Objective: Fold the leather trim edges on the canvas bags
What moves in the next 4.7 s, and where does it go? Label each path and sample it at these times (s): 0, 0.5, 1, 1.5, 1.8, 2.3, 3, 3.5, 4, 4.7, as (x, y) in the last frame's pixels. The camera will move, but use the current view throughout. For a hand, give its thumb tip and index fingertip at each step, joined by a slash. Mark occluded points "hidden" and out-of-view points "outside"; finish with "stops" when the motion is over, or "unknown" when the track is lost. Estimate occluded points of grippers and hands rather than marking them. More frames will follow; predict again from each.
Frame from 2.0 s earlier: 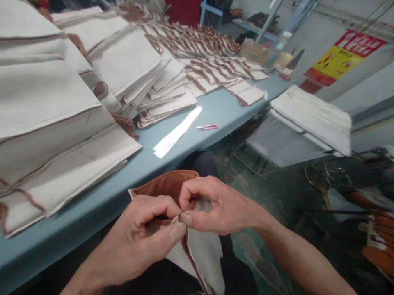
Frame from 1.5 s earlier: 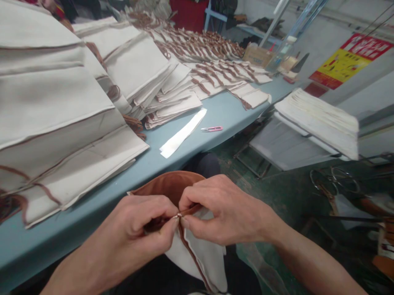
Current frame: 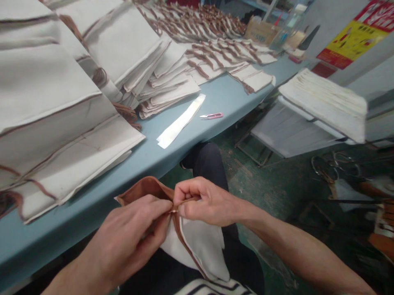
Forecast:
cream canvas bag with brown leather trim: (188, 236) (182, 239) (178, 246) (182, 250) (174, 245) (181, 212) (189, 213) (187, 226) (183, 227) (181, 230)
left hand: (158, 214)/(172, 209) (165, 224)/(164, 243) (172, 226)/(176, 245) (169, 224)/(164, 248) (165, 210)/(146, 236) (152, 185)/(162, 206) (165, 194)/(168, 206) (163, 203)/(169, 213) (161, 206)/(168, 218) (164, 208)/(160, 224)
right hand: (177, 216)/(183, 212) (182, 226)/(187, 224) (176, 246)/(189, 220) (157, 243)/(199, 230) (163, 245)/(202, 227) (201, 178)/(213, 191) (198, 173)/(205, 184) (166, 211)/(176, 201) (170, 207)/(176, 205) (166, 211)/(172, 211)

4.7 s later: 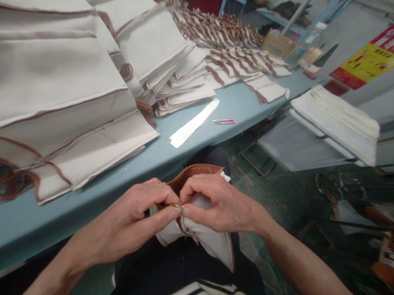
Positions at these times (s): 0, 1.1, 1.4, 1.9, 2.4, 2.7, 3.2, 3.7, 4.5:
cream canvas bag with brown leather trim: (194, 229) (191, 227) (189, 226) (191, 224) (209, 216) (205, 213) (191, 216) (189, 219) (185, 227)
left hand: (178, 206)/(173, 221) (170, 205)/(172, 215) (168, 200)/(168, 213) (167, 203)/(176, 203) (175, 200)/(193, 201) (171, 195)/(192, 198) unknown
right hand: (180, 209)/(186, 210) (182, 195)/(179, 204) (182, 196)/(179, 196) (185, 202)/(190, 206) (196, 203)/(198, 202) (193, 191)/(197, 196) (201, 194)/(197, 202) (199, 200)/(198, 214) (172, 212)/(198, 213)

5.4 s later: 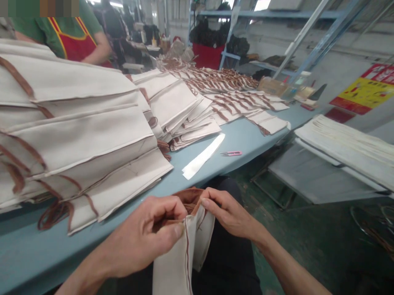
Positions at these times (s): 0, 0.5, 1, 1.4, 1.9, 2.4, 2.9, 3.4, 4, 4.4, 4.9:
cream canvas bag with brown leather trim: (183, 246) (184, 253) (182, 257) (183, 270) (174, 278) (184, 273) (196, 266) (193, 268) (190, 276) (190, 272) (218, 247)
left hand: (185, 227)/(174, 236) (183, 228)/(176, 236) (181, 227)/(174, 242) (184, 236)/(173, 253) (176, 243)/(165, 260) (170, 225)/(157, 239) (194, 228)/(177, 250) (186, 229)/(179, 251) (176, 229)/(172, 246) (175, 221)/(172, 238) (195, 197)/(198, 210)
right hand: (199, 199)/(205, 212) (198, 202)/(205, 214) (200, 204)/(207, 215) (188, 245)/(197, 243) (178, 249)/(192, 252) (180, 224)/(190, 230) (191, 232)/(203, 231) (195, 229)/(201, 233) (193, 228)/(197, 232) (195, 223)/(202, 227) (213, 206)/(222, 207)

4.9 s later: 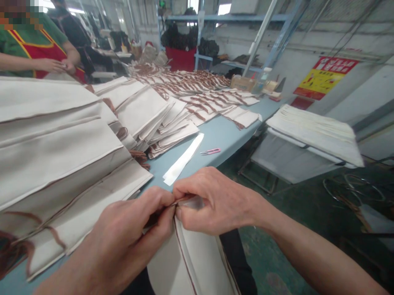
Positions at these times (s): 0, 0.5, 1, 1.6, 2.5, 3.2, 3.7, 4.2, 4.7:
cream canvas bag with brown leather trim: (188, 254) (177, 276) (172, 283) (174, 284) (173, 289) (181, 267) (177, 275) (154, 283) (148, 294)
left hand: (164, 206)/(169, 219) (157, 236)/(166, 249) (144, 251)/(164, 257) (145, 265)/(159, 258) (165, 263)/outside outside unknown
right hand: (182, 213)/(191, 211) (182, 240)/(180, 237) (175, 257)/(173, 251) (176, 259)/(176, 264) (176, 260)/(180, 273) outside outside (159, 267)/(168, 245) (138, 281)/(152, 271)

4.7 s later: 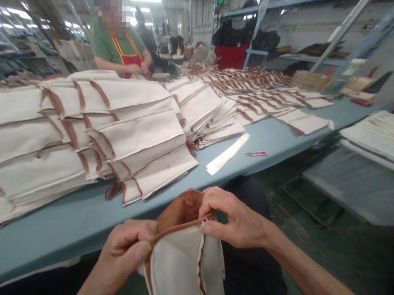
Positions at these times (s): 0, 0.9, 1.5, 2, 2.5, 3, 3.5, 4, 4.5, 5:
cream canvas bag with brown leather trim: (183, 250) (214, 236) (226, 224) (206, 255) (213, 247) (219, 240) stops
long white strip: (228, 154) (228, 154) (228, 154) (228, 154) (228, 154) (227, 151) (230, 147) stops
left hand: (146, 238)/(137, 267) (211, 203)/(202, 231) (215, 199)/(211, 214) unknown
right hand: (198, 226)/(206, 225) (212, 184)/(212, 181) (251, 215)/(253, 223) (219, 268)/(231, 277) (213, 176)/(216, 172) (218, 169)/(217, 173) (221, 161)/(224, 168) (221, 166)/(220, 172) (221, 168)/(216, 171) (217, 168)/(219, 171)

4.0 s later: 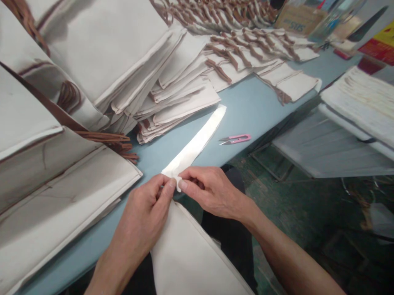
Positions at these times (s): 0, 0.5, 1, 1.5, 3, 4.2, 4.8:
long white strip: (197, 144) (198, 144) (196, 145) (199, 144) (220, 110) (304, 120) hidden
left hand: (176, 180)/(172, 200) (175, 179)/(169, 201) (174, 180)/(168, 203) (167, 183)/(161, 202) (171, 187)/(175, 175) (168, 203)/(170, 206) unknown
right hand: (178, 183)/(179, 190) (181, 183)/(173, 189) (176, 181)/(179, 185) (183, 175)/(183, 177) (267, 37)/(268, 48) unknown

